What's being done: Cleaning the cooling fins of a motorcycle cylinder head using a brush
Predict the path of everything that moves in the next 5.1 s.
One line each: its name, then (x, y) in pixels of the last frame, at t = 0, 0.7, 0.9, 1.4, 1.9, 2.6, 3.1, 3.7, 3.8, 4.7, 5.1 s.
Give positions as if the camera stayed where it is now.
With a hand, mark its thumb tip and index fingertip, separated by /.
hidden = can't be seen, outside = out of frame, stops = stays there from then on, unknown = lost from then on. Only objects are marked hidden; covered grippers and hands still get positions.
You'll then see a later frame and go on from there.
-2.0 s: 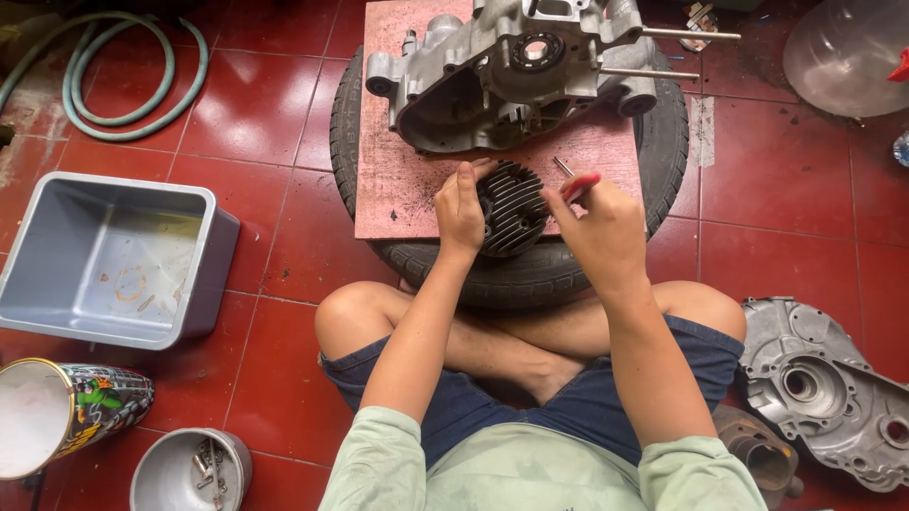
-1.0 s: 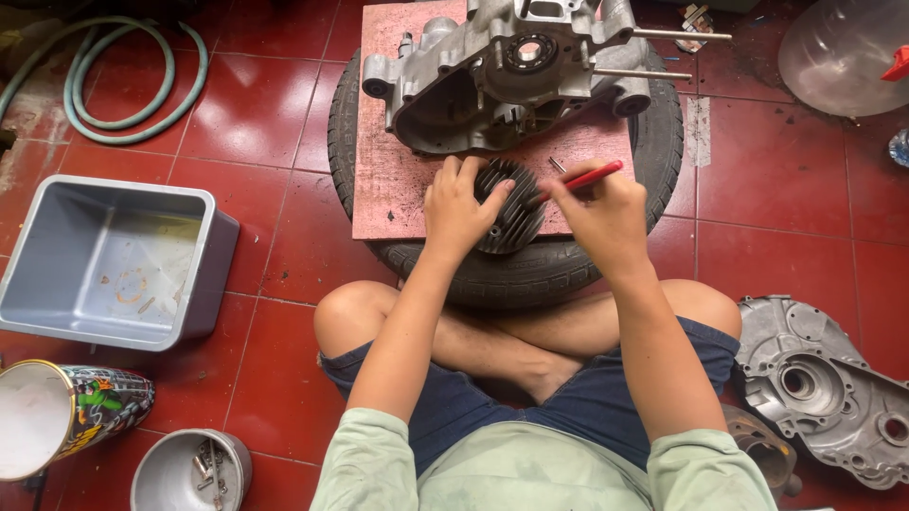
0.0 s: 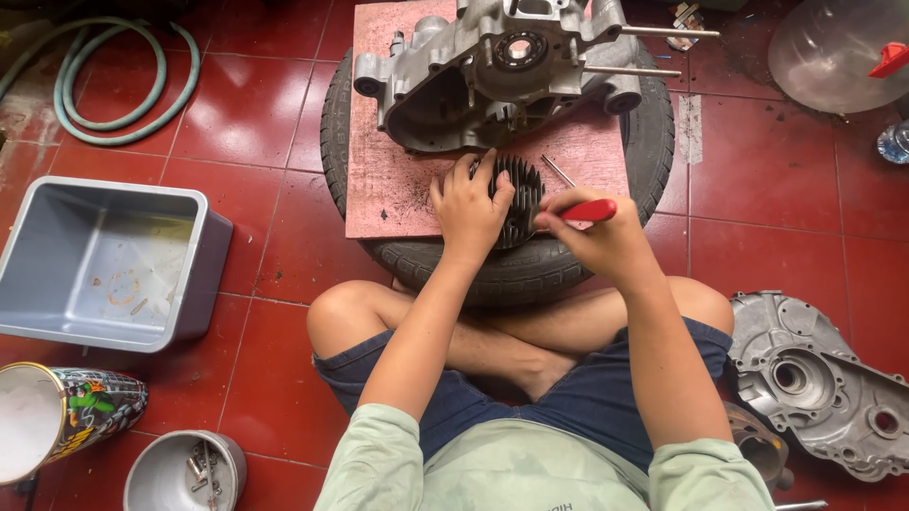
red-handled brush: (575, 214) (568, 235) (575, 241) (588, 230) (587, 243) (579, 233) (582, 232) (577, 239) (577, 247) (583, 246) (571, 245)
right hand: (540, 221)/(549, 219) (536, 235)/(544, 233) (545, 232)/(557, 236) (561, 219)/(572, 226) (557, 232)/(564, 234) (553, 224)/(558, 226) (557, 222)/(564, 226) (554, 229)/(562, 235) (544, 237)/(554, 241) (551, 236)/(561, 239) (543, 237)/(552, 239)

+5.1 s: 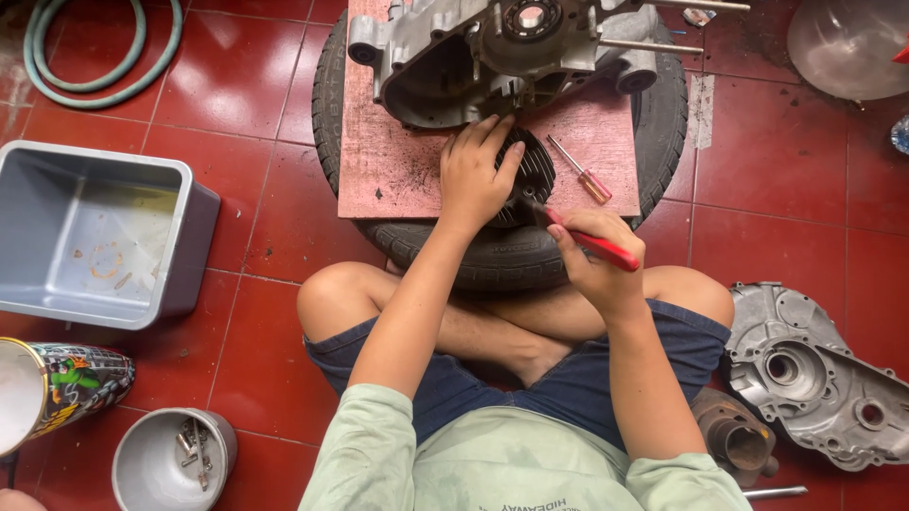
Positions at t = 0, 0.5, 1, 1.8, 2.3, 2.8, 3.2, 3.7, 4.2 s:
red-handled brush: (577, 234) (575, 234) (555, 238) (557, 235) (571, 239) (586, 237) (567, 238) (572, 235) (587, 243)
left hand: (521, 146)/(508, 120) (516, 149)/(515, 125) (516, 153)/(517, 128) (510, 148)/(514, 128) (513, 146)/(510, 127) (515, 150)/(512, 129) (519, 151)/(516, 129) (520, 155)/(520, 130) (527, 165)/(529, 137)
right hand: (547, 224)/(557, 227) (544, 226)/(551, 229) (525, 230)/(531, 230) (532, 228)/(538, 231) (542, 224)/(548, 230) (556, 224)/(564, 229) (541, 228)/(543, 232) (554, 224)/(561, 230) (559, 229)/(565, 233)

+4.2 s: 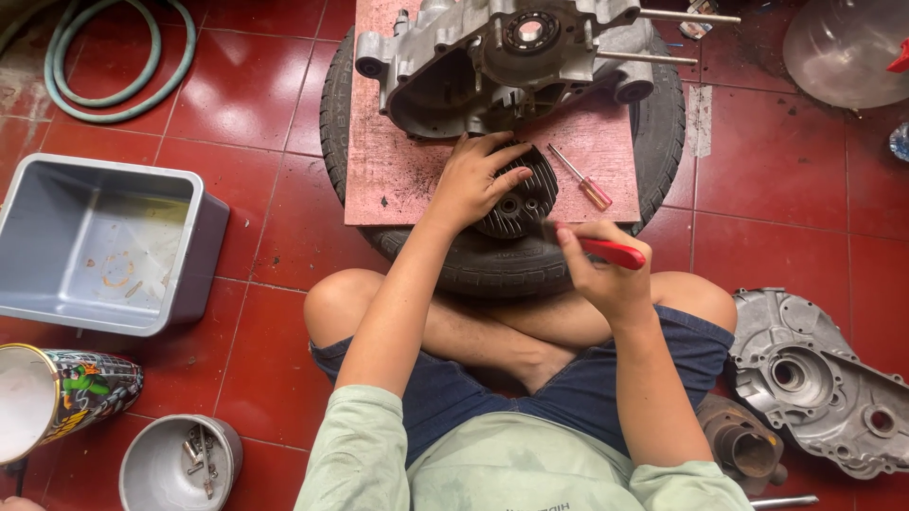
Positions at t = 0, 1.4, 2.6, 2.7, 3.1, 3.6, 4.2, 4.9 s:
red-handled brush: (588, 246) (591, 226) (586, 214) (590, 208) (584, 218) (594, 223) (603, 208) (593, 169)
left hand: (529, 171)/(530, 144) (531, 158)/(517, 135) (516, 153)/(505, 134) (517, 152)/(505, 134) (517, 151)/(504, 133) (519, 152)/(505, 133) (528, 160)/(513, 137) (528, 160)/(513, 137)
right hand: (561, 232)/(567, 236) (567, 216)/(577, 219) (563, 201)/(573, 212) (569, 192)/(577, 202) (564, 203)/(569, 212) (576, 204)/(581, 215) (587, 191)/(597, 200) (585, 156)/(592, 168)

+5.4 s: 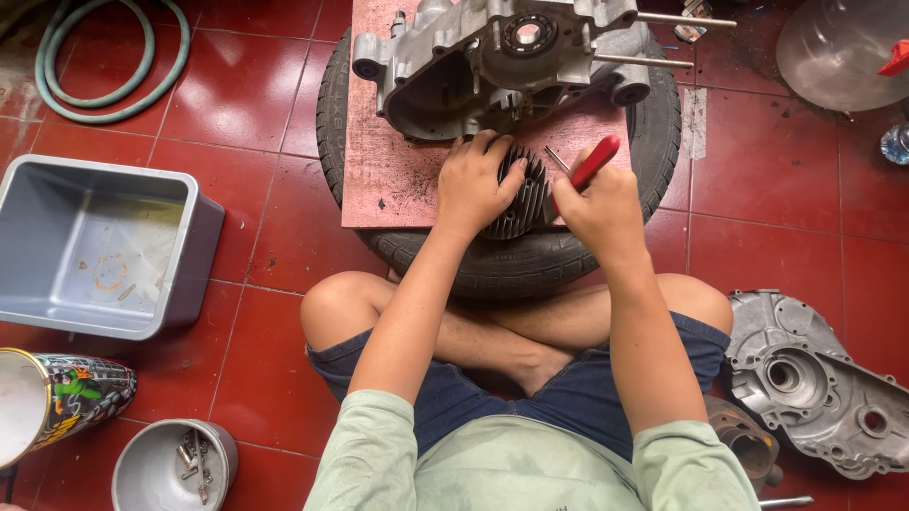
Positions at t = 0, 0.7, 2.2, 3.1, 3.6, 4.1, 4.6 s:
red-handled brush: (581, 173) (589, 185) (581, 215) (582, 144) (590, 137) (574, 145) (575, 144)
left hand: (525, 162)/(510, 139) (525, 161)/(510, 139) (518, 153)/(503, 135) (525, 167)/(522, 145) (521, 162)/(528, 152) (517, 161)/(525, 152) (518, 157)/(523, 144)
right hand: (563, 177)/(575, 186) (572, 177)/(582, 187) (559, 202)/(572, 213) (562, 146)/(581, 154) (578, 131)/(593, 139) (552, 148)/(570, 151) (557, 135)/(574, 144)

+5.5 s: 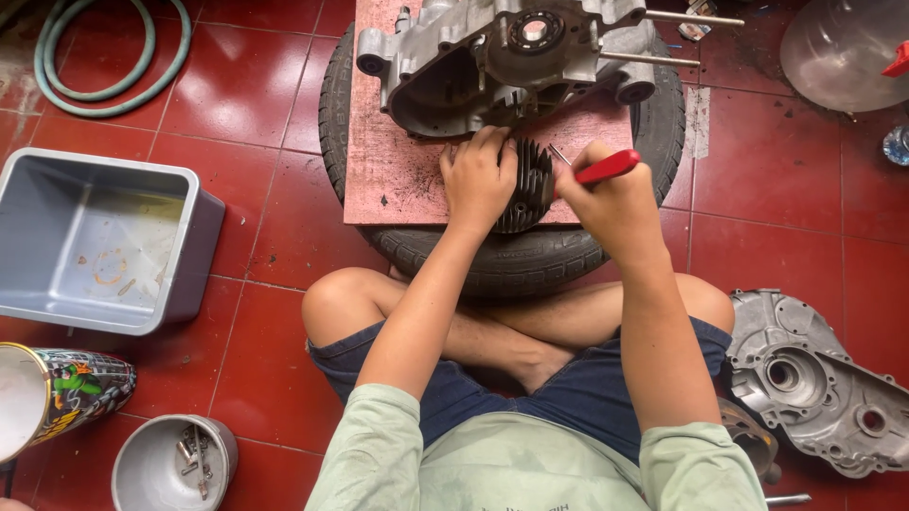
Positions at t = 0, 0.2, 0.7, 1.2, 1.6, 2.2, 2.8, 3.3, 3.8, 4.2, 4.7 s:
red-handled brush: (588, 173) (579, 187) (592, 179) (593, 198) (593, 165) (588, 151) (589, 184) (574, 210) (581, 209) (574, 213) (587, 206)
left hand: (511, 143)/(509, 133) (512, 143)/(509, 132) (514, 144)/(510, 132) (514, 145)/(510, 132) (504, 145)/(508, 130) (492, 149)/(502, 136) (489, 151)/(494, 139) (491, 151)/(494, 138) (495, 150)/(497, 133) (498, 152)/(504, 134) (515, 165)/(507, 134)
right hand: (559, 169)/(578, 181) (552, 180)/(571, 186) (570, 162)/(583, 174) (564, 192)/(579, 201) (562, 153)/(572, 163) (561, 133)/(569, 152) (559, 170)/(567, 187) (548, 199)/(558, 215) (552, 192)/(559, 206) (548, 203)/(558, 220) (555, 193)/(560, 205)

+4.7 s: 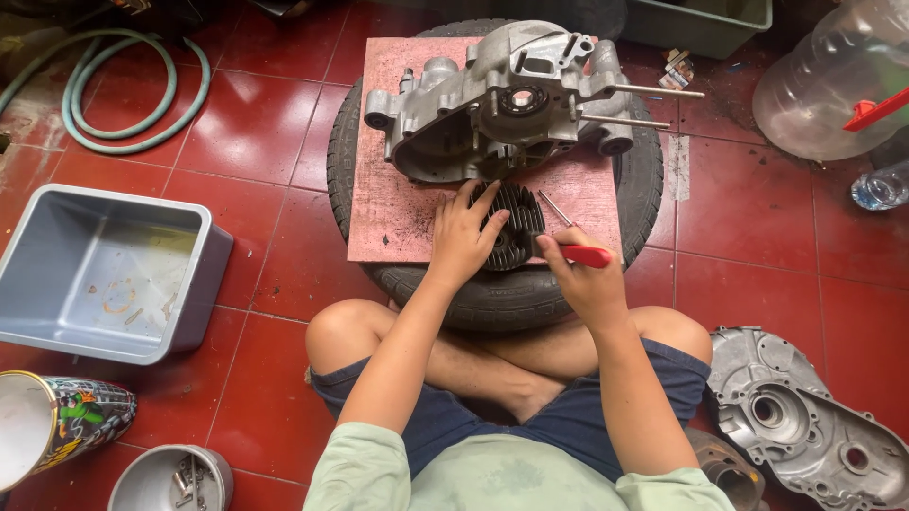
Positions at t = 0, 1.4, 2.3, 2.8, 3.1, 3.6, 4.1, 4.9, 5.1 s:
left hand: (506, 212)/(498, 184) (517, 207)/(510, 185) (522, 205)/(498, 188) (520, 207)/(508, 189) (520, 194)/(506, 190) (517, 194)/(513, 189) (516, 197)/(514, 189) stops
right hand: (541, 239)/(546, 250) (552, 248)/(560, 261) (557, 248)/(563, 258) (543, 255)/(549, 256) (545, 252)/(548, 255) (539, 251)/(550, 263) (547, 236)/(551, 248) (542, 244)/(551, 258) (545, 238)/(550, 245)

